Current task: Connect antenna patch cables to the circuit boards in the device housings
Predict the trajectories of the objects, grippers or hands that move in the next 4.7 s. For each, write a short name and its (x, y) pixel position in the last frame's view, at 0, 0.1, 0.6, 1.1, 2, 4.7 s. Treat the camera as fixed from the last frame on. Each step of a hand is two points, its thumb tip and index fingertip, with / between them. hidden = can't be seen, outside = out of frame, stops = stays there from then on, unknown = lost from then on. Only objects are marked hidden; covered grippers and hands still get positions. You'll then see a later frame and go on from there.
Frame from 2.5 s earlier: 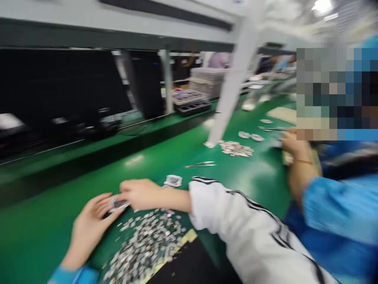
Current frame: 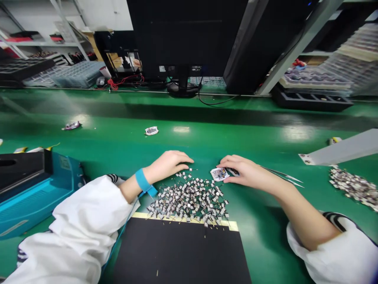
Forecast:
white device housing with circuit board: (220, 174) (219, 173) (192, 162) (184, 162) (183, 159) (192, 160)
thin black stick tool: (232, 170) (232, 169) (203, 158) (200, 159) (194, 162) hidden
small antenna patch with cable: hidden (191, 170) (177, 155) (178, 155) (175, 153) hidden
left hand: (188, 166)/(193, 163) (192, 171)/(195, 170) (178, 156)/(182, 154) (179, 157)/(182, 154) (176, 154)/(179, 152) unknown
right hand: (222, 181)/(216, 169) (222, 180)/(218, 169) (194, 169)/(194, 159) (186, 171)/(185, 157) (183, 167)/(183, 157) (193, 164)/(193, 164)

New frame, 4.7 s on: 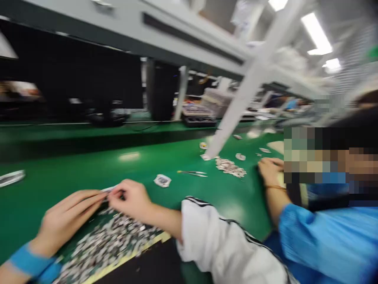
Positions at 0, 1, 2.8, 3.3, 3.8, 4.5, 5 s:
thin black stick tool: hidden (121, 185) (122, 185) (122, 185) (120, 184) (113, 188) (112, 192)
right hand: (110, 197)/(112, 196) (114, 201)/(106, 187) (116, 198)/(107, 190) (116, 198)/(108, 189) (113, 194)/(108, 187) (110, 193)/(112, 190) (109, 194)/(112, 195)

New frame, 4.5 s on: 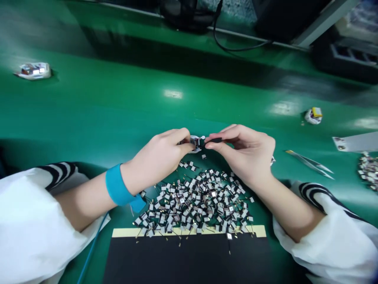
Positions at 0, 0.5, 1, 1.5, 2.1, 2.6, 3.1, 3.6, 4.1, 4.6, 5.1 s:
white device housing with circuit board: (196, 144) (193, 146) (188, 148) (186, 147) (184, 160) (185, 160) (190, 166) hidden (179, 161) (171, 161) (178, 162)
thin black stick tool: (214, 140) (209, 144) (209, 144) (248, 120) hidden hidden hidden hidden hidden hidden hidden
left hand: (189, 147)/(193, 150) (186, 146)/(189, 152) (186, 147)/(188, 153) (185, 152)/(193, 147) (186, 165)/(207, 130) (192, 166)/(201, 119) (195, 167)/(202, 123) (200, 169)/(203, 123) (196, 164)/(194, 119) (194, 163)/(192, 122) (193, 163)/(193, 128)
right hand: (207, 145)/(213, 143) (202, 146)/(209, 150) (201, 146)/(215, 153) (231, 126)/(239, 126) (188, 155)/(191, 151) (195, 148)/(199, 148) (199, 146)/(191, 146) (199, 144)/(197, 146) (203, 150)/(196, 144) (192, 143)/(190, 143) (183, 148)/(190, 147)

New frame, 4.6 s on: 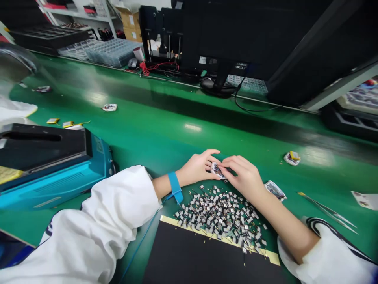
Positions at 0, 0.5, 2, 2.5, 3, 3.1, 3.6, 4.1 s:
white device housing with circuit board: (219, 170) (218, 172) (178, 130) stops
white device housing with circuit board: (275, 190) hidden (240, 175) (229, 179) (222, 171) stops
thin black stick tool: hidden hidden (252, 173) (238, 174) (230, 171) stops
small antenna patch with cable: hidden hidden hidden (211, 164) hidden hidden hidden (218, 170)
left hand: (221, 182)/(222, 154) (220, 182)/(222, 159) (211, 170)/(210, 172) (210, 167)/(213, 167) (218, 181)/(219, 181) (217, 181)/(219, 182) (214, 174)/(217, 176) (218, 175)/(218, 177)
right hand: (221, 168)/(219, 167) (215, 169)/(218, 170) (236, 184)/(238, 170) (228, 174)/(221, 172) (220, 169)/(225, 174) (224, 169)/(227, 174) (219, 180)/(216, 164) (221, 178)/(218, 164)

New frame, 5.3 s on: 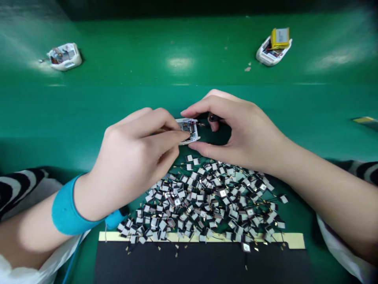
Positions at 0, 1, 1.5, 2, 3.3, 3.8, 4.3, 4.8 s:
white device housing with circuit board: (186, 131) (188, 131) (187, 130) (187, 130) (183, 133) (183, 134) (182, 125) (179, 127)
thin black stick tool: (214, 118) (214, 118) (214, 118) (216, 118) (204, 134) (207, 129) (257, 78) hidden
left hand: (181, 142)/(189, 141) (183, 139)/(188, 137) (184, 141)/(187, 138) (183, 140)/(187, 139) (173, 141)/(173, 153) (173, 141)/(180, 149) (176, 140)/(185, 127) (175, 138)/(187, 76)
right hand: (193, 143)/(184, 120) (192, 144)/(185, 122) (191, 145)/(185, 121) (194, 137)/(187, 119) (187, 141)/(205, 148) (185, 138)/(210, 144) (238, 86)/(237, 95) (186, 130)/(191, 124)

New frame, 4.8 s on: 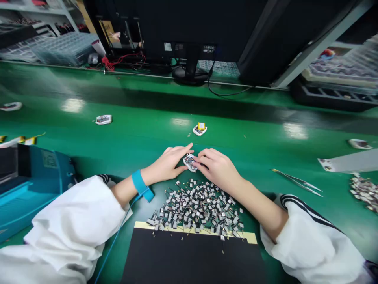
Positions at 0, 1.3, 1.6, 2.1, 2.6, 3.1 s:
left hand: (187, 168)/(196, 144) (193, 173)/(196, 149) (194, 170)/(195, 149) (196, 173)/(194, 151) (193, 171)/(190, 154) (194, 172)/(190, 151)
right hand: (194, 164)/(195, 162) (198, 162)/(191, 159) (199, 159)/(192, 159) (195, 157)/(194, 159) (196, 162)/(191, 161) (195, 160)/(192, 159)

